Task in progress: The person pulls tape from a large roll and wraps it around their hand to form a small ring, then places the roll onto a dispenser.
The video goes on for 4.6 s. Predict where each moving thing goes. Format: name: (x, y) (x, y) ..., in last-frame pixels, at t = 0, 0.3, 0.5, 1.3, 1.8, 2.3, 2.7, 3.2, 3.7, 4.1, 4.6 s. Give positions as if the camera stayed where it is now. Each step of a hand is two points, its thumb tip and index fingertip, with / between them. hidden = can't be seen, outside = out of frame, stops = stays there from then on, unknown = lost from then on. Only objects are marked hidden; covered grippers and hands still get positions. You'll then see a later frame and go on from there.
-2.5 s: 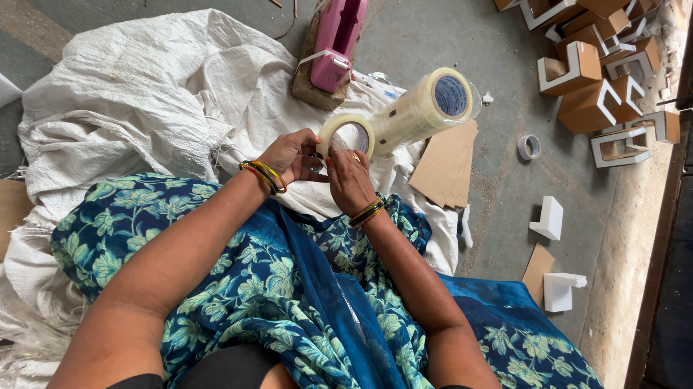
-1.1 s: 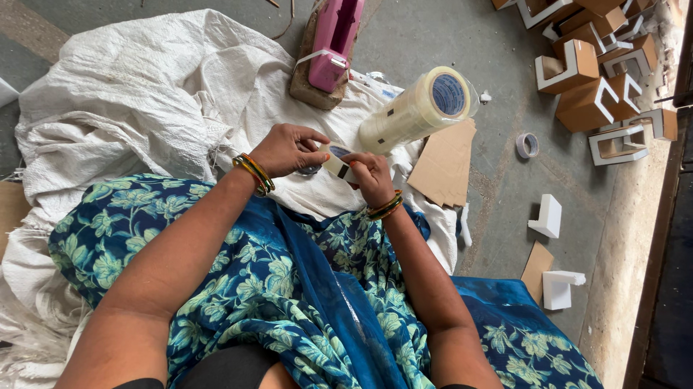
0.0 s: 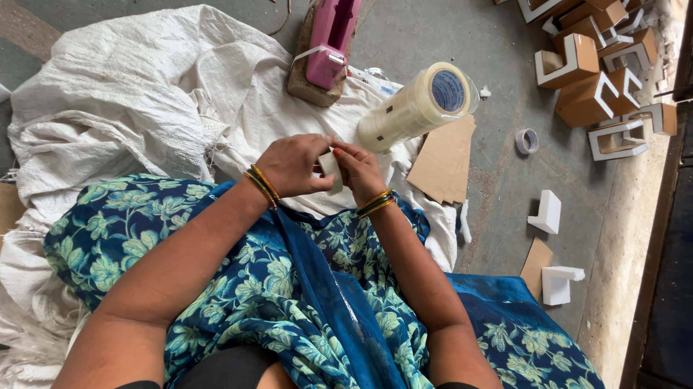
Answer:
single roll of clear tape: (330, 170) (324, 169) (316, 160) (339, 152) (322, 173) (334, 168) (341, 169) (336, 171) (336, 170) (342, 169) (345, 165)
left hand: (331, 175)/(333, 137) (326, 179)/(320, 153) (323, 164)/(321, 148) (318, 139)/(325, 143) (325, 162)/(313, 172) (322, 151)/(322, 162) (321, 153)/(330, 158) (322, 154)/(326, 164) (323, 152)/(324, 166) (319, 150)/(333, 157) (322, 151)/(334, 156)
right hand: (341, 151)/(329, 147) (330, 169)/(333, 134) (323, 183)/(340, 126) (337, 166)/(347, 131) (316, 178)/(323, 168) (330, 170)/(340, 159) (337, 170)/(347, 161) (335, 172)/(341, 161) (336, 175)/(341, 163) (344, 169)/(349, 158) (351, 165)/(357, 155)

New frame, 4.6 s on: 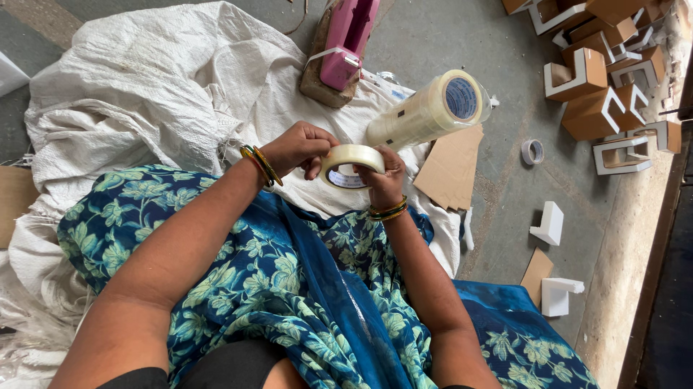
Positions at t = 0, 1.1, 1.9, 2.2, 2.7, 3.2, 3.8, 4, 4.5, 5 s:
single roll of clear tape: (352, 165) (349, 175) (333, 182) (337, 179) (348, 176) stops
left hand: (330, 151)/(342, 156) (335, 171)/(351, 144) (339, 173)/(329, 176) (340, 169)/(332, 178) (340, 164)/(346, 171) (342, 160)/(342, 172) (342, 166)/(344, 172) stops
right hand: (357, 166)/(364, 156) (361, 154)/(356, 156) (347, 152)/(345, 177) (355, 144)/(345, 170) (383, 135)/(361, 161) (371, 140)/(360, 167) stops

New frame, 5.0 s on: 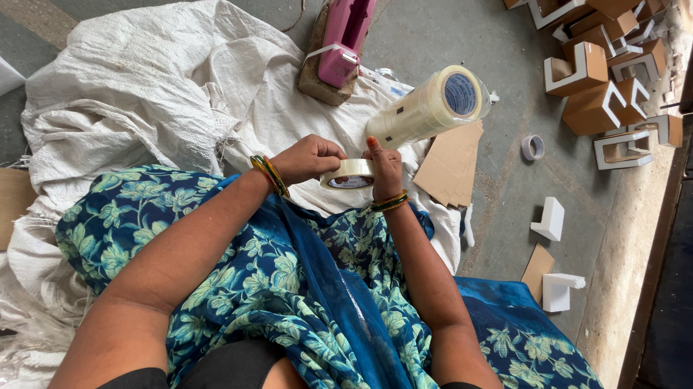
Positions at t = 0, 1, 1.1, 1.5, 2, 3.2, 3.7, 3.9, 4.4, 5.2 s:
single roll of clear tape: (348, 174) (340, 176) (339, 177) (346, 173) (339, 176) (350, 170) (349, 171) (350, 170) (351, 186) (356, 191)
left hand: (339, 164)/(347, 170) (342, 162)/(338, 172) (343, 162)/(339, 172) (337, 161)/(352, 167) (342, 157)/(336, 170) (339, 163)/(356, 161) (337, 159)/(356, 156) (335, 155)/(345, 149) (332, 161)/(334, 155) (332, 177)/(325, 175)
right hand: (373, 141)/(366, 164) (356, 142)/(351, 167) (361, 140)/(353, 164) (373, 135)/(362, 155) (358, 141)/(356, 165) (375, 136)/(366, 153) (374, 135)/(367, 154) (384, 134)/(361, 155) (346, 165)/(343, 159) (344, 172)/(344, 167)

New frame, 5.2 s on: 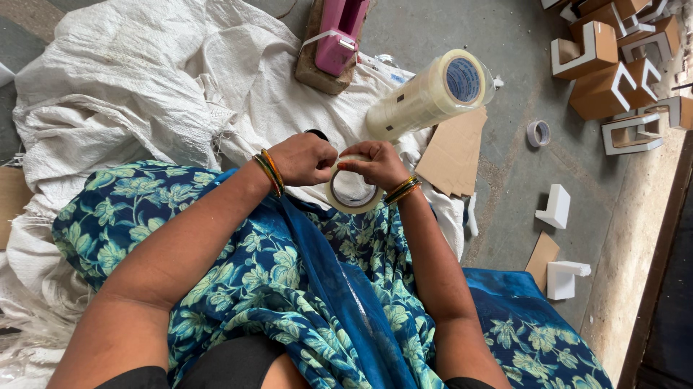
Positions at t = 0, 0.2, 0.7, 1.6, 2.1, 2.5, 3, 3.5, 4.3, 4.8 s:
single roll of clear tape: (354, 185) (356, 184) (355, 183) (325, 157) (325, 167) (323, 168) (324, 170) (321, 171) (319, 173) (330, 165)
left hand: (329, 171)/(323, 169) (330, 171)/(324, 167) (330, 172)/(323, 169) (333, 151)/(326, 143) (336, 160)/(331, 149) (333, 164)/(325, 155) (331, 164)/(327, 154) (331, 165)/(327, 154) (331, 167)/(325, 156) (331, 159)/(328, 149)
right hand: (342, 165)/(342, 160) (344, 163)/(345, 157) (343, 162)/(345, 156) (355, 146)/(354, 140) (352, 159)/(353, 155) (350, 164)/(353, 164) (353, 162)/(354, 158) (349, 164)/(348, 162) (348, 165)/(345, 164) (352, 150)/(350, 147)

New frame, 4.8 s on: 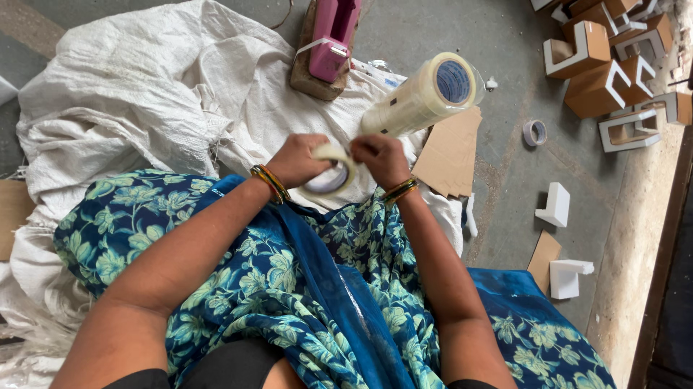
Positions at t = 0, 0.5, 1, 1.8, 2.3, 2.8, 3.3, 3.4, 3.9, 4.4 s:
single roll of clear tape: (329, 170) (354, 132) stops
left hand: (331, 164)/(328, 155) (339, 168)/(334, 138) (329, 152)/(330, 153) (329, 150)/(327, 155) (328, 153)/(325, 158) (329, 147)/(329, 150) (329, 148)/(326, 153) (330, 148)/(325, 153) (324, 138)/(317, 141) (329, 147)/(330, 136)
right hand: (351, 155)/(349, 152) (343, 148)/(341, 130) (329, 161)/(337, 148) (330, 162)/(337, 141) (328, 164)/(334, 146) (332, 155)/(337, 142) (331, 158)/(338, 133) (331, 158)/(337, 132) (328, 153)/(337, 133) (328, 153)/(337, 136)

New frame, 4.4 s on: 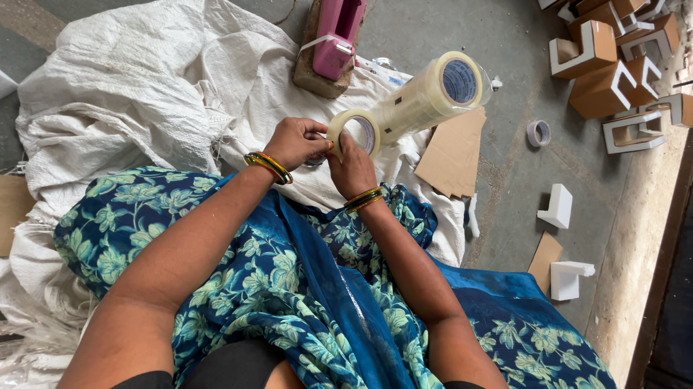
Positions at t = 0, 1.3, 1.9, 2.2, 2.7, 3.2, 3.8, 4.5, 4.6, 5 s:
single roll of clear tape: (353, 134) (352, 135) (351, 136) (351, 138) (350, 132) (360, 132) stops
left hand: (329, 145)/(331, 134) (330, 146)/(332, 135) (330, 146)/(329, 137) (329, 149)/(325, 140) (323, 139)/(320, 135) (331, 144)/(332, 148) (335, 139)/(325, 144) (335, 142)/(336, 137) (335, 144)/(335, 139) (332, 143)/(331, 146)
right hand: (328, 151)/(338, 133) (329, 151)/(338, 143) (329, 158)/(337, 146) (327, 160)/(336, 147) (326, 154)/(333, 140) (334, 154)/(343, 132) (330, 152)/(337, 134) (337, 145)/(348, 123) stops

